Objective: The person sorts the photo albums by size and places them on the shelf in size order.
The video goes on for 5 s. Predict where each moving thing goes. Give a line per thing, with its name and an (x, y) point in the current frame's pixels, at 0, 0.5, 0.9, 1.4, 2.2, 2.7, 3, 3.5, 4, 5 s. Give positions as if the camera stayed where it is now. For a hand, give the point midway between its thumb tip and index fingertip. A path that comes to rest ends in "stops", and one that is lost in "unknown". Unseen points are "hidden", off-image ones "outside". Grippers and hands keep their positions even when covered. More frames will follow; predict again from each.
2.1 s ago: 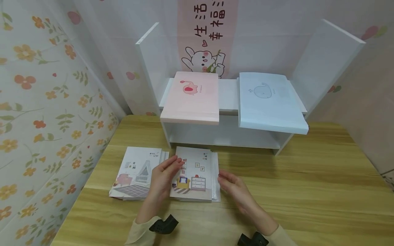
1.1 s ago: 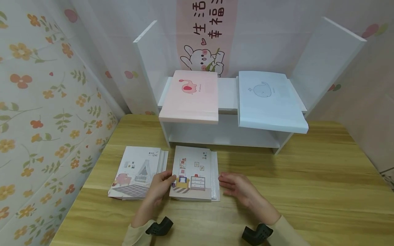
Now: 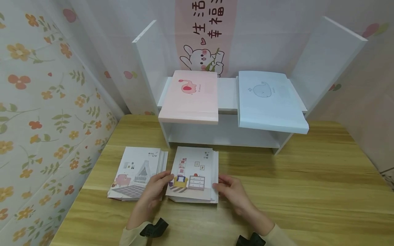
album stack with yellow armchair cover: (193, 174) (195, 173) (199, 171) (205, 170) (210, 161) (206, 154) (202, 149) (198, 146) (195, 143) (196, 139)
left hand: (175, 175) (179, 175) (180, 173) (184, 172) (188, 164) (185, 155) (181, 151) (178, 148) (175, 147) (178, 148)
right hand: (217, 181) (217, 181) (222, 181) (229, 179) (235, 172) (230, 163) (225, 159) (219, 155) stops

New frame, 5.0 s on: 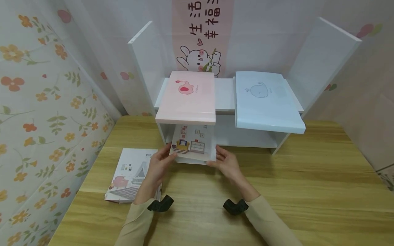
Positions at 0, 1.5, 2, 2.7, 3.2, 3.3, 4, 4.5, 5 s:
left hand: (176, 149) (178, 137) (176, 145) (166, 154) (153, 160) (150, 161) (133, 166) (119, 169) (113, 174)
right hand: (214, 155) (212, 148) (214, 153) (202, 166) (189, 172) (187, 172) (174, 178) (167, 181) (165, 181)

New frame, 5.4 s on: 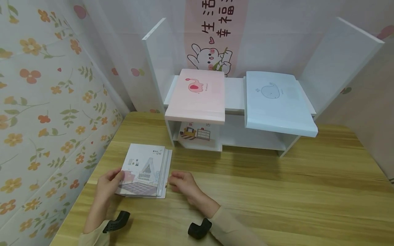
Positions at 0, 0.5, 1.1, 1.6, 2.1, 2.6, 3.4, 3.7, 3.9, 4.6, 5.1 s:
album stack with pink armchair cover: (143, 169) (144, 169) (144, 169) (144, 169) (144, 170) (144, 171) (146, 172) (149, 171) (153, 171) (171, 168) (182, 167)
left hand: (123, 171) (123, 171) (125, 171) (125, 171) (125, 173) (128, 176) (125, 183) (126, 183) (130, 182) (147, 180) (159, 178)
right hand: (171, 178) (170, 177) (168, 176) (166, 180) (163, 181) (163, 180) (168, 179) (172, 180) (176, 179) (194, 178) (206, 178)

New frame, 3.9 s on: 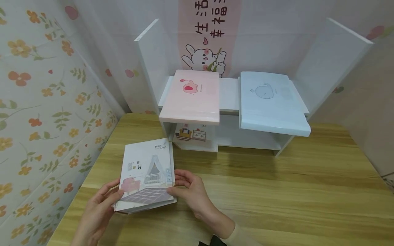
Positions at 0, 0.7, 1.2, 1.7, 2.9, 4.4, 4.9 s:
album stack with pink armchair cover: (147, 173) (165, 170) (176, 169) (185, 167) (205, 165) (232, 161) (240, 159)
left hand: (124, 185) (142, 182) (154, 179) (163, 178) (183, 174) (210, 169) (218, 167)
right hand: (172, 181) (190, 180) (201, 179) (211, 178) (232, 180) (258, 176) (265, 174)

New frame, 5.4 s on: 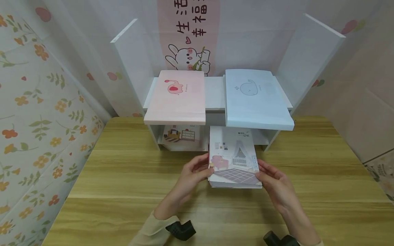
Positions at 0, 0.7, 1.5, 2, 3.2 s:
album stack with pink armchair cover: (234, 155) (237, 154) (236, 148) (236, 144) hidden
left hand: (213, 163) (219, 161) (220, 158) (222, 154) unknown

